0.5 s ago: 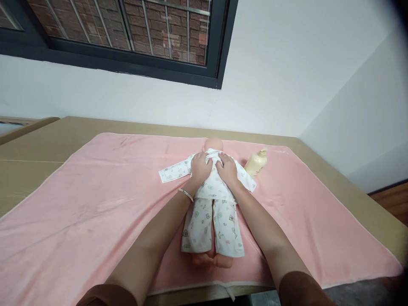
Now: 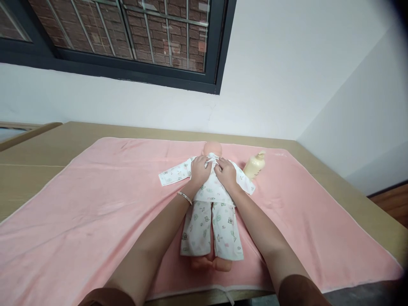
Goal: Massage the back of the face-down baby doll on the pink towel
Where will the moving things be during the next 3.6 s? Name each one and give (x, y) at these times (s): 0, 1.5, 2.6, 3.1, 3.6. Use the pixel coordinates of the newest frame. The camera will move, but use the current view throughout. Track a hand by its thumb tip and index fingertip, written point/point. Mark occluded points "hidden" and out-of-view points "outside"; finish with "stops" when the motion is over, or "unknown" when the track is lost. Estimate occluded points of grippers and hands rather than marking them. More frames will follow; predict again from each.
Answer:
left hand: (210, 162)/(211, 161) (206, 158)/(206, 156) (213, 163)/(210, 157) (244, 148)/(257, 156) (234, 154)/(249, 160)
right hand: (218, 165)/(214, 160) (213, 166)/(212, 156) (249, 151)/(247, 141) (257, 157)/(251, 156) (252, 157)/(248, 151)

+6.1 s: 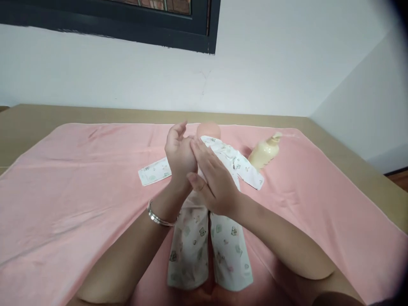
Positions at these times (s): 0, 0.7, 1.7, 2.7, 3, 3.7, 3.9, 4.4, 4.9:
baby doll in white patterned pajamas: (209, 212) (207, 203) (208, 200) stops
right hand: (189, 172)/(187, 139) (200, 170)/(196, 154) (206, 161)/(207, 149) (212, 153)/(212, 146) (212, 154)/(210, 143) (211, 152)/(211, 144) (211, 154)/(209, 144) (212, 154)/(211, 144) (213, 155)/(211, 148)

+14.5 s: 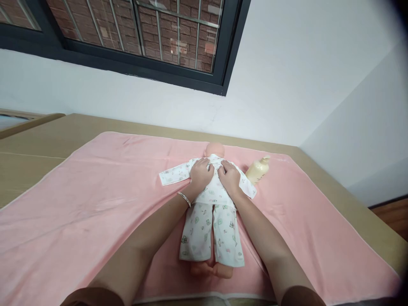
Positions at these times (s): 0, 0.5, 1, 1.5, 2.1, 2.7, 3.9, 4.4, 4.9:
left hand: (209, 165)/(211, 161) (210, 164)/(208, 157) (209, 164)/(204, 154) (208, 163)/(205, 153) (214, 163)/(215, 155) (253, 159)/(259, 162) (232, 162)/(241, 159) (216, 151)/(229, 150) (234, 175)/(243, 175)
right hand: (222, 167)/(219, 161) (222, 166)/(222, 160) (217, 167)/(217, 157) (216, 168)/(217, 157) (218, 169)/(215, 159) (272, 166)/(263, 153) (231, 171)/(229, 160) (192, 226)/(208, 172) (223, 186)/(240, 149)

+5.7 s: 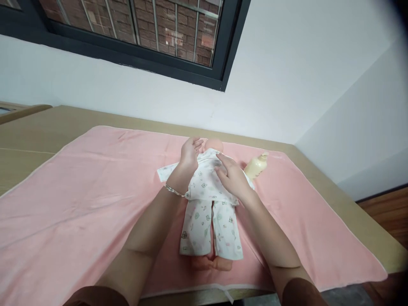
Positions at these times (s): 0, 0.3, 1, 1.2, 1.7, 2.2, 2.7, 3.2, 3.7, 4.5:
left hand: (195, 138)/(202, 136) (210, 155)/(212, 153) (204, 152)/(210, 155) (203, 151)/(209, 155) (202, 149)/(210, 155) (202, 149)/(209, 155) (210, 158)/(210, 154) stops
right hand: (217, 171)/(213, 156) (220, 162)/(220, 155) (217, 166)/(213, 159) (216, 164)/(215, 155) (218, 162)/(216, 155) (223, 160)/(216, 161) (219, 160)/(217, 155) stops

